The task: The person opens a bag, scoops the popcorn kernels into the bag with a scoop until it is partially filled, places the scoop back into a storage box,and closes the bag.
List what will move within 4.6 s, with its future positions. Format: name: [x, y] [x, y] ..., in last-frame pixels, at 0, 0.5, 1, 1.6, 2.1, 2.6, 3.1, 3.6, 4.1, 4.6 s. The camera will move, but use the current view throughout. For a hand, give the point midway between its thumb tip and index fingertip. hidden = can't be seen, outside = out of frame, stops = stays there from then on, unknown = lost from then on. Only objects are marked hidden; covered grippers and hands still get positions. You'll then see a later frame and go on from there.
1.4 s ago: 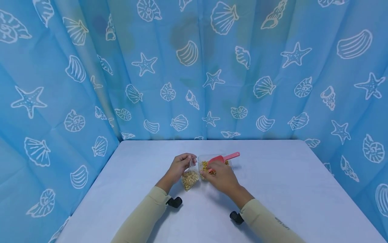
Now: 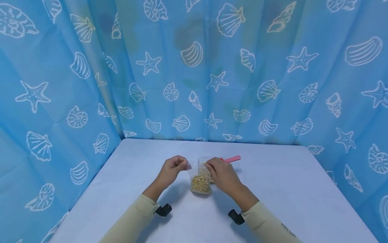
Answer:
clear zip bag of popcorn kernels: [200, 180] [209, 187] [210, 189] stops
left hand: [191, 161] [200, 170] [201, 173] [203, 176] [203, 176] [203, 176] [204, 176] stops
right hand: [208, 165] [220, 171] [221, 176] [223, 178] [224, 178] [217, 177] [215, 177] [215, 177] [212, 176] [211, 176]

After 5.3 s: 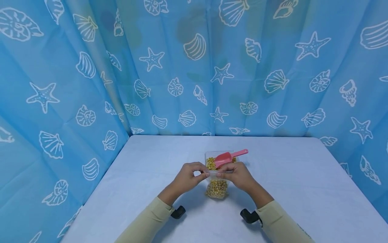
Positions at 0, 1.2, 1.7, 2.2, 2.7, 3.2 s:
right hand: [218, 172] [216, 171] [215, 170] [216, 171] [223, 171] [226, 171]

